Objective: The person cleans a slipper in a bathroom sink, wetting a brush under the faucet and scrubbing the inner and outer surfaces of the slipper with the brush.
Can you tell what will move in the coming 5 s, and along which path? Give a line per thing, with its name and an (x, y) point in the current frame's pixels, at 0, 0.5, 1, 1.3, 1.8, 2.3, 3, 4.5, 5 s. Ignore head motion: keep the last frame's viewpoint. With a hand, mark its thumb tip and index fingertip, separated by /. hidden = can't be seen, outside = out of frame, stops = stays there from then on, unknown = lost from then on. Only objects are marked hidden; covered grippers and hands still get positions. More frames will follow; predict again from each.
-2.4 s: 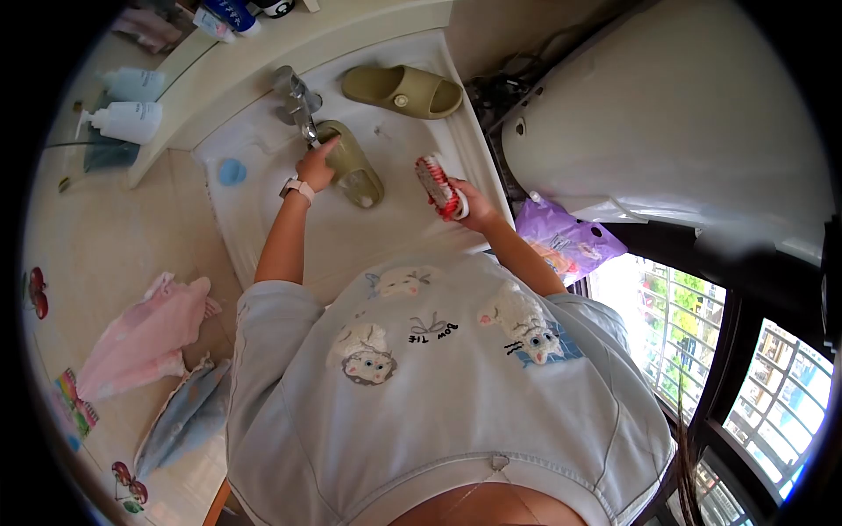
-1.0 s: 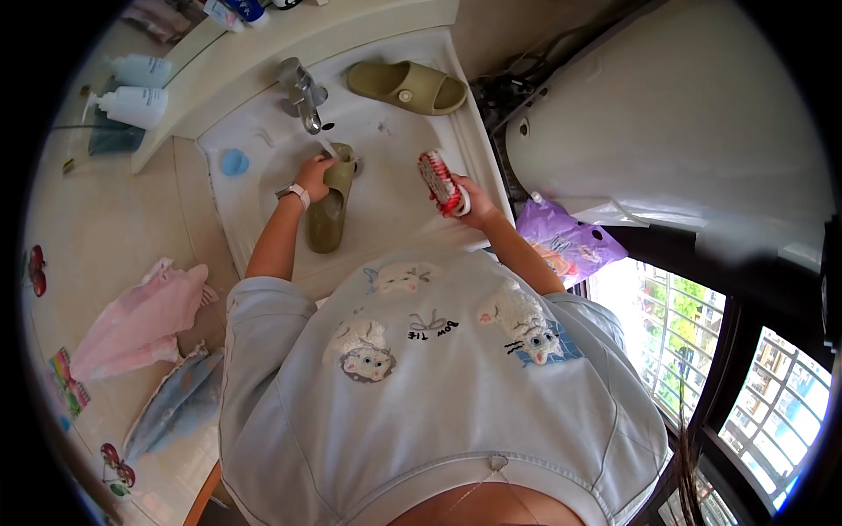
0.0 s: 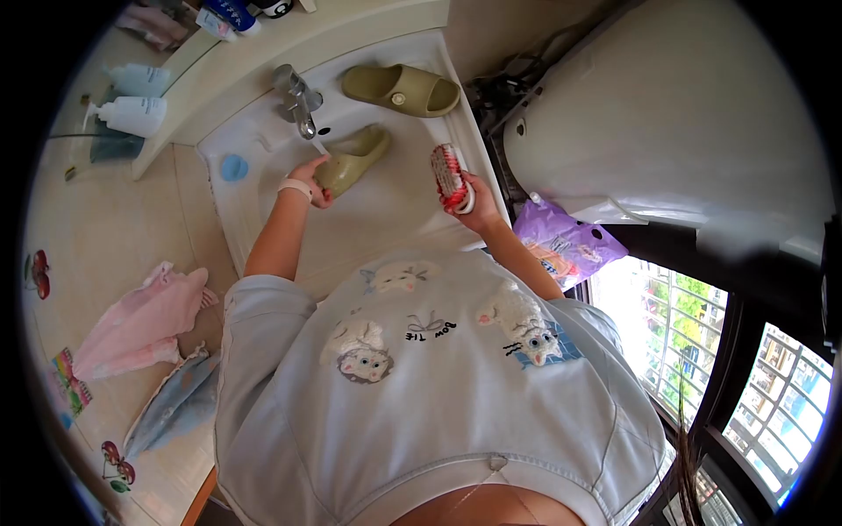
olive green slipper: (350, 159) (327, 170) (333, 171) (342, 173) (360, 179) (311, 174) (328, 172) (330, 168) (344, 150)
red and white scrub brush: (451, 178) (455, 175) (458, 172) (467, 171) (464, 175) (466, 178) (463, 182) (448, 177) (422, 167)
left hand: (327, 151)/(328, 171) (302, 157)/(310, 172) (316, 169)/(309, 181) (327, 174)/(321, 179) (376, 200)/(340, 186) (295, 171)/(295, 181) (305, 173)/(301, 181) (339, 184)/(311, 182) (339, 152)/(330, 161)
right hand: (465, 172)/(446, 173) (468, 172)/(449, 171) (474, 168)/(454, 168) (483, 169)/(462, 167) (479, 172)/(458, 171) (480, 175)/(460, 173) (478, 176)/(461, 177) (458, 171)/(451, 168) (428, 172)/(420, 150)

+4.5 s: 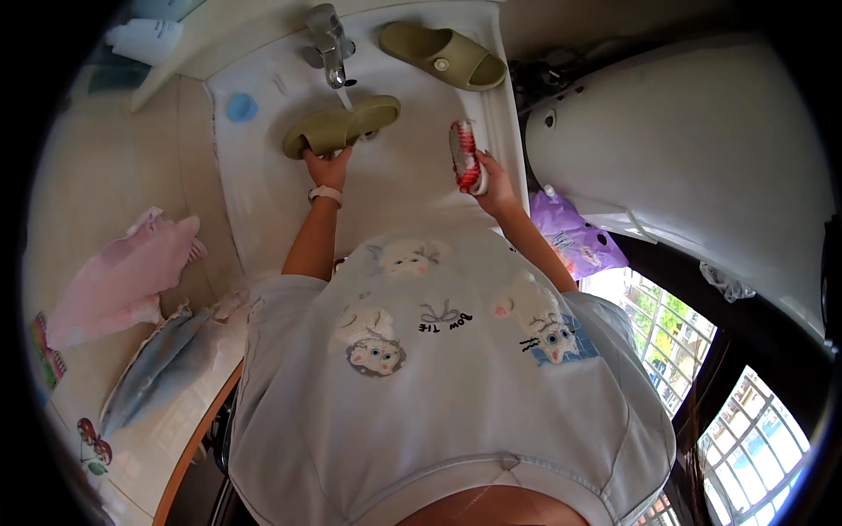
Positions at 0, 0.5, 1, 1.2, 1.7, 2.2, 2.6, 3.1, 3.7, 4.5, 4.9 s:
olive green slipper: (341, 126) (359, 109) (354, 159) (353, 178) (365, 175) (335, 207) (325, 255) (326, 222) (337, 195) (334, 206) (330, 217)
red and white scrub brush: (466, 156) (441, 141) (317, 76) (326, 84) (369, 136) (380, 166) (340, 196) (327, 230) (319, 225) (329, 222) (333, 199)
left hand: (348, 144)/(318, 138) (353, 111)/(342, 118) (344, 159)/(335, 167) (327, 184)/(325, 189) (358, 168)/(354, 184) (346, 179)/(343, 194) (336, 265)/(349, 254) (320, 251)/(308, 242) (327, 245)/(317, 233) (322, 245)/(312, 240) (319, 240)/(312, 237)
right hand: (478, 153)/(470, 147) (447, 149)/(442, 124) (325, 76)/(307, 52) (334, 86)/(320, 60) (373, 128)/(360, 119) (384, 158)/(377, 159) (345, 196)/(330, 185) (350, 237)/(324, 210) (341, 245)/(316, 212) (351, 256)/(324, 225) (338, 224)/(323, 189)

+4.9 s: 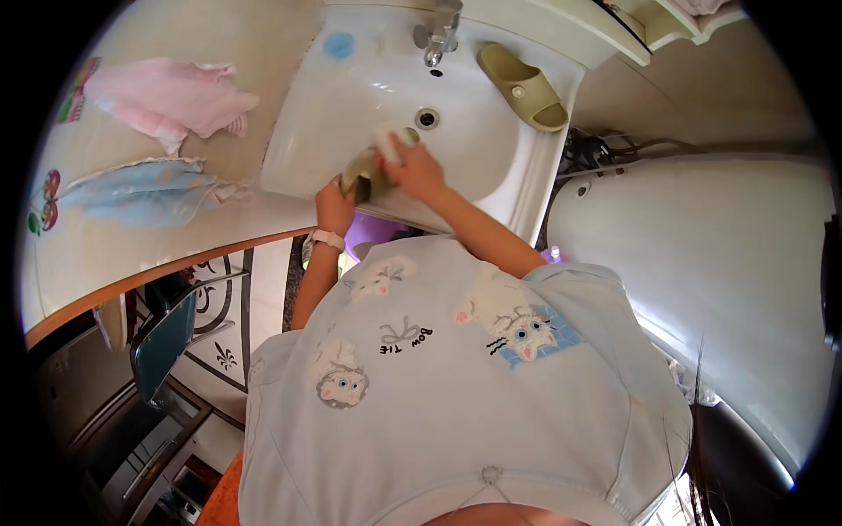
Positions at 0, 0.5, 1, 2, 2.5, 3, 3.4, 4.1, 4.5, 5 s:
left hand: (353, 180)/(347, 176) (359, 176)/(356, 164) (346, 177)/(338, 184) (341, 196)/(339, 174) (337, 180)/(333, 164) (335, 182)/(331, 170) (344, 179)/(342, 162) (348, 184)/(343, 167) stops
right hand: (382, 172)/(385, 138) (381, 185)/(380, 149) (376, 177)/(373, 139) (386, 156)/(390, 124) (392, 158)/(400, 131) (380, 180)/(373, 146) (390, 165)/(388, 134) (390, 173)/(384, 143) (399, 166)/(400, 135) (390, 172)/(388, 138)

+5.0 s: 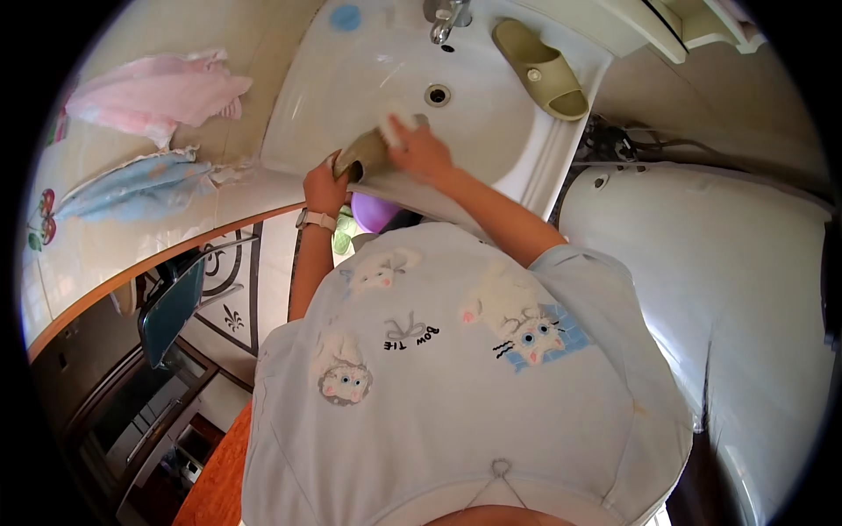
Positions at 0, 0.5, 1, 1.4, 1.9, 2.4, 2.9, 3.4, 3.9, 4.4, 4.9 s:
olive green slipper: (371, 153) (383, 140) (371, 144) (363, 140) (365, 151) (372, 125) (376, 132) (378, 122) (373, 141) (377, 127) (361, 117)
red and white scrub brush: (397, 128) (364, 144) (392, 119) (382, 121) (369, 134) (366, 144) (421, 100) (367, 161) (409, 107) (372, 136) (368, 122)
left hand: (347, 167)/(340, 150) (347, 169)/(340, 151) (355, 158)/(343, 148) (349, 156)/(337, 157) (340, 167)/(339, 168) (339, 156)/(341, 154) (347, 157)/(350, 151) (348, 170)/(358, 162) (346, 173)/(353, 167) (349, 169)/(353, 163) (331, 160)/(337, 154)
right hand: (387, 158)/(387, 120) (370, 177)/(361, 137) (386, 142)/(389, 110) (377, 154)/(377, 117) (373, 170)/(357, 132) (379, 180)/(358, 140) (415, 131)/(417, 88) (390, 181)/(370, 139) (408, 153)/(393, 111) (386, 175)/(364, 132) (382, 161)/(362, 113)

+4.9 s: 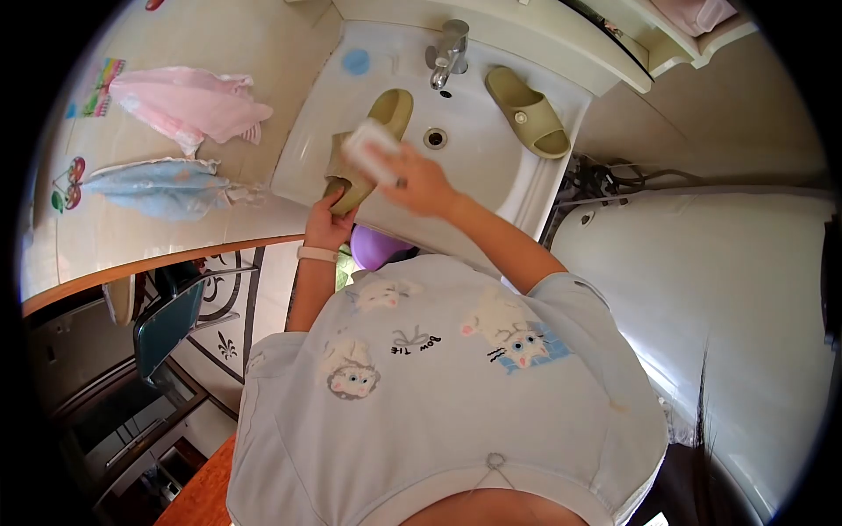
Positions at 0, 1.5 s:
red and white scrub brush: (375, 154) (424, 154)
left hand: (338, 189)/(344, 185) (319, 186)/(327, 179)
right hand: (385, 190)/(370, 146) (418, 160)/(433, 127)

